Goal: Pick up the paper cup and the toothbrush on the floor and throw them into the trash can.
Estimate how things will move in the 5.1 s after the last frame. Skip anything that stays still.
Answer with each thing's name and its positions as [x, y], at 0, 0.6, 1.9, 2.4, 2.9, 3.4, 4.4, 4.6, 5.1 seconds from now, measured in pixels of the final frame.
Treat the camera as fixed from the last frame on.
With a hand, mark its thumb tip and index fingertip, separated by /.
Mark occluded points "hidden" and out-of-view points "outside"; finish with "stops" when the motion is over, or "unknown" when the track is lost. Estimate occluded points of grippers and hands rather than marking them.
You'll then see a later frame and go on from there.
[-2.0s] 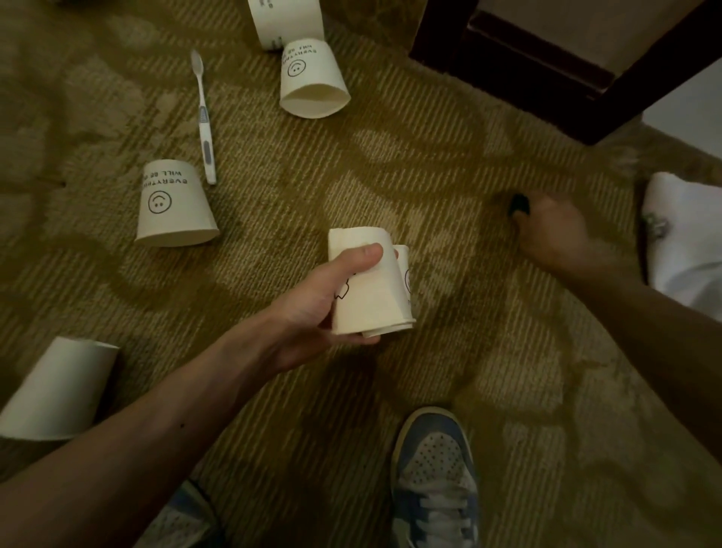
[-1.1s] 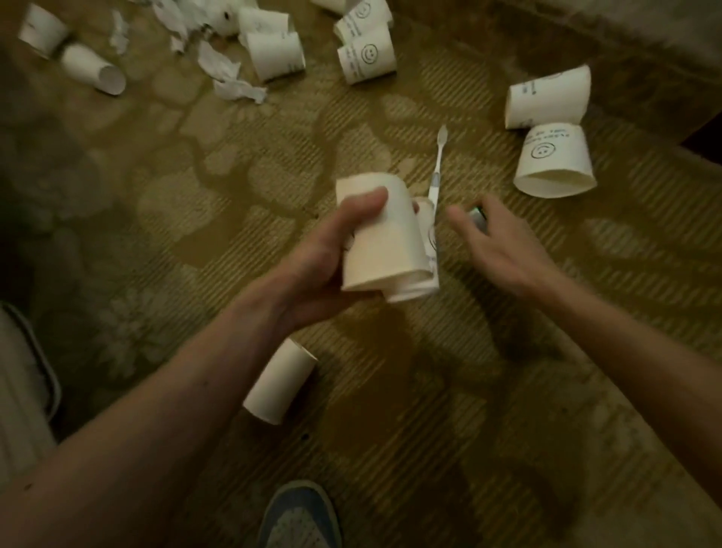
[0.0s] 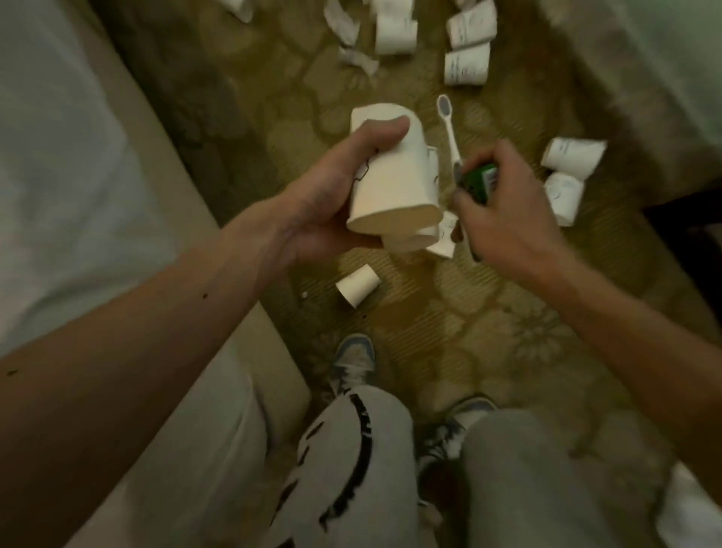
pair of squashed white paper cups: [395, 175] hidden hidden hidden hidden outside outside outside outside
small green tube: [479, 183] hidden hidden hidden hidden outside hidden hidden hidden
white toothbrush: [456, 164] hidden hidden hidden hidden outside hidden hidden outside

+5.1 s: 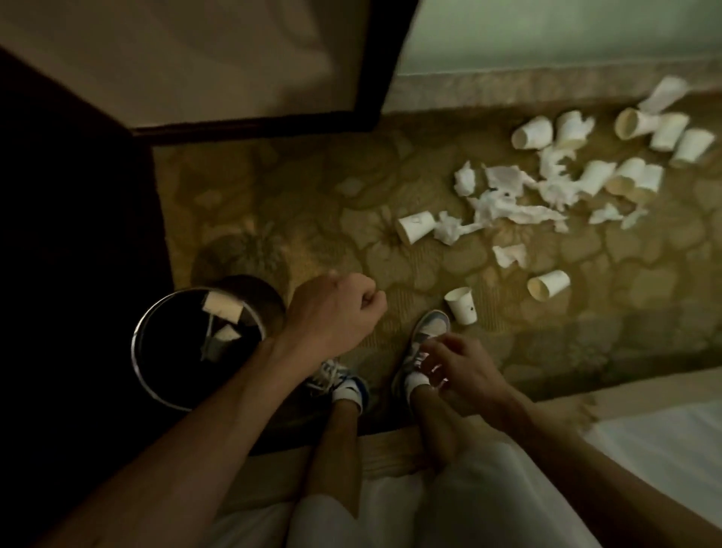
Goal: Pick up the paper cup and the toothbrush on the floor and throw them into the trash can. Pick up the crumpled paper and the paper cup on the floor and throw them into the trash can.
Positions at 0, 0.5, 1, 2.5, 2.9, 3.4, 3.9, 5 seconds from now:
paper cup with dog face: [461, 305] [461, 305] [458, 302] [484, 271] [518, 266] [508, 278] [450, 245] [427, 246]
paper cup with outline drawing: [415, 227] [415, 227] [415, 227] [427, 249] [486, 264] [477, 277] [419, 240] [394, 239]
large crumpled paper with twisted tail: [476, 217] [476, 217] [476, 217] [476, 217] [476, 217] [476, 217] [476, 217] [439, 229]
left hand: [381, 287]/[352, 315] [468, 309]/[461, 307] [455, 299]/[448, 299] [434, 261]/[437, 233] [520, 264]/[498, 251] [505, 263]/[501, 275] [451, 232]/[443, 241] [427, 233]/[415, 244]
right hand: [428, 344]/[420, 355] [483, 325]/[482, 320] [464, 315]/[466, 305] [484, 262]/[479, 266] [521, 256]/[506, 263] [507, 267]/[493, 271] [476, 214]/[503, 195] [449, 227]/[445, 215]

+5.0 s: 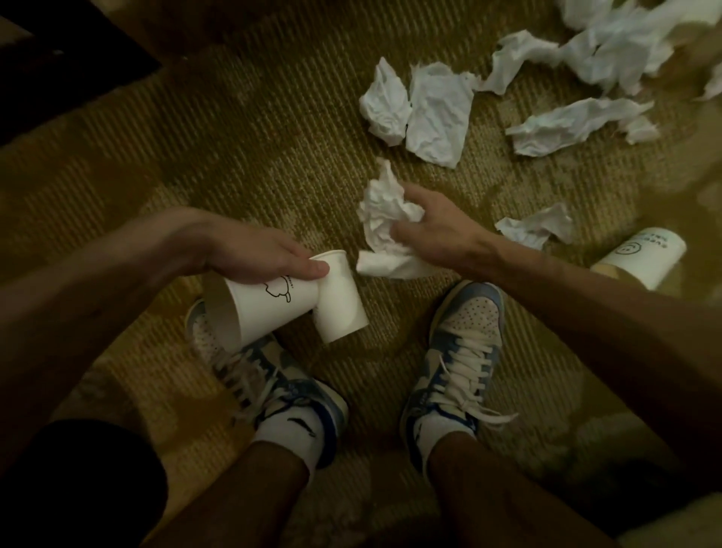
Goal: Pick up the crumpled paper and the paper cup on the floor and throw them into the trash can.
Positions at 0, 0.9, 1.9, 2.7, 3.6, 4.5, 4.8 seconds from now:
paper cup with dog face: [337, 297] hidden outside hidden hidden hidden hidden
paper cup with outline drawing: [259, 303] hidden outside hidden hidden hidden hidden
large crumpled paper with twisted tail: [387, 220] hidden outside hidden hidden hidden hidden
paper cup with smiley face: [643, 259] [643, 259] [643, 259] [643, 259] [643, 259] [551, 228] [510, 182]
small crumpled paper: [536, 227] hidden hidden hidden hidden [495, 247] hidden

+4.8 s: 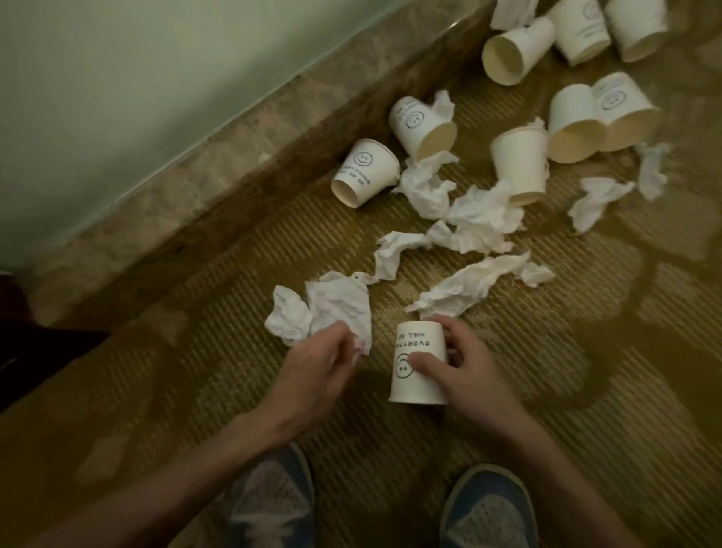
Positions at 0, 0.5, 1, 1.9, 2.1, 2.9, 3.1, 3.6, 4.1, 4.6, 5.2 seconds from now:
paper cup with smiley face: [419, 362] [402, 349] [447, 350] [501, 331] [549, 311] [501, 304] [481, 291] [134, 246] hidden hidden hidden
wide crumpled paper clump: [325, 310] [343, 314] [355, 317] [400, 289] [441, 291] [431, 283] [412, 274] hidden hidden hidden hidden
small twisted paper strip: [396, 250] [396, 250] [396, 250] [408, 305] hidden hidden hidden hidden hidden hidden hidden
long crumpled paper: [472, 284] [472, 284] [472, 284] [472, 284] [481, 289] [447, 310] [431, 302] [94, 335] hidden hidden hidden
left hand: [359, 350]/[353, 358] [356, 318]/[333, 270] [371, 299]/[348, 315] [430, 269]/[393, 295] [476, 290]/[457, 283] [463, 276]/[448, 286] [440, 267]/[426, 271] outside/[109, 232] unknown
right hand: [408, 351]/[421, 317] [390, 337]/[404, 306] [441, 336]/[450, 312] [501, 313]/[511, 298] [553, 294]/[544, 281] [517, 286]/[473, 285] [493, 271]/[457, 265] [75, 215]/[125, 196] unknown

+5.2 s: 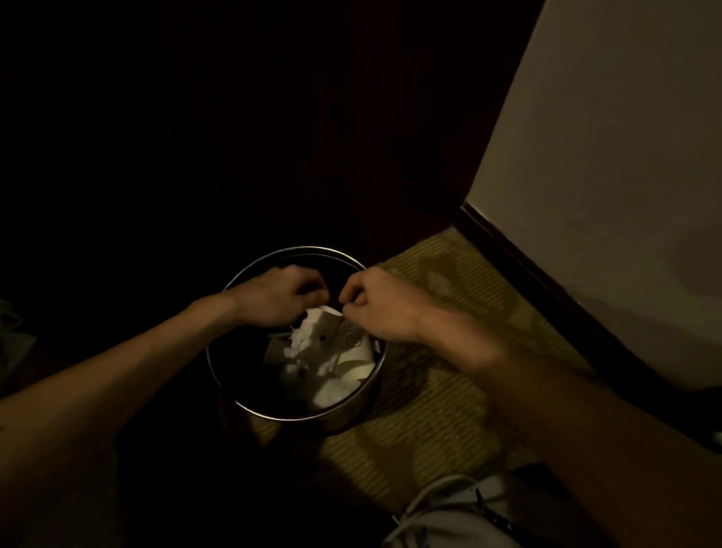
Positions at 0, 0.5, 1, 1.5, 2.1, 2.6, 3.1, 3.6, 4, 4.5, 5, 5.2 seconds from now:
left hand: [330, 292]/[330, 300] outside outside outside outside outside outside outside outside outside outside outside
right hand: [336, 302]/[335, 300] outside outside outside outside outside outside outside outside outside outside outside

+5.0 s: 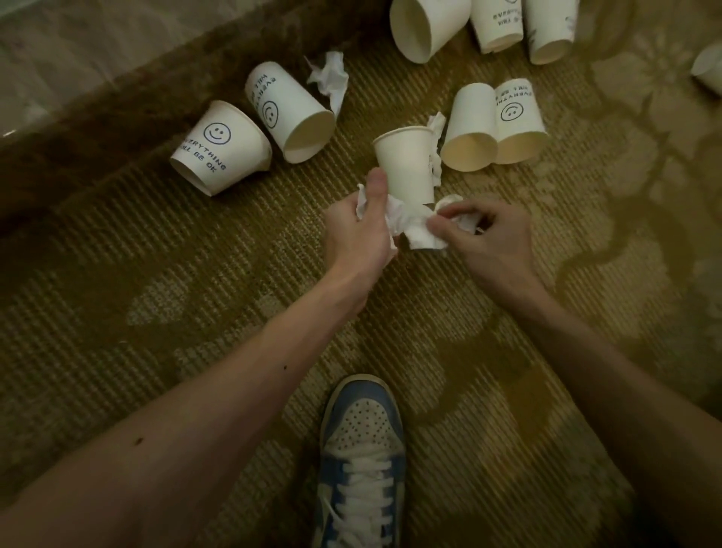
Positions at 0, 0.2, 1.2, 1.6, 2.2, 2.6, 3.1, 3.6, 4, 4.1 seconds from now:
crumpled white paper: [364, 203] [371, 184] [331, 169] [327, 152] [307, 131] [324, 153] [307, 174] outside hidden hidden
large crumpled white paper: [395, 215] [409, 227] [370, 194] [370, 181] [357, 159] [367, 195] [341, 241] outside hidden hidden
small crumpled paper scrap: [429, 228] [421, 216] hidden hidden hidden hidden hidden hidden hidden hidden
thin white paper strip: [435, 138] [435, 138] [432, 146] [414, 97] [368, 153] hidden hidden hidden hidden hidden
paper cup with dog face: [406, 164] [406, 164] [406, 164] [406, 164] [406, 164] [406, 164] [358, 181] hidden hidden hidden
left hand: [374, 168]/[392, 213] [392, 140]/[418, 178] [360, 130]/[353, 179] [357, 116]/[354, 160] [338, 88]/[360, 129] [356, 134]/[348, 151] [342, 137]/[345, 178] unknown
right hand: [430, 221]/[437, 211] [416, 187]/[415, 188] [422, 139]/[430, 117] [428, 66]/[431, 58] [348, 112]/[330, 138] [392, 144]/[398, 121] [356, 162]/[367, 141] unknown

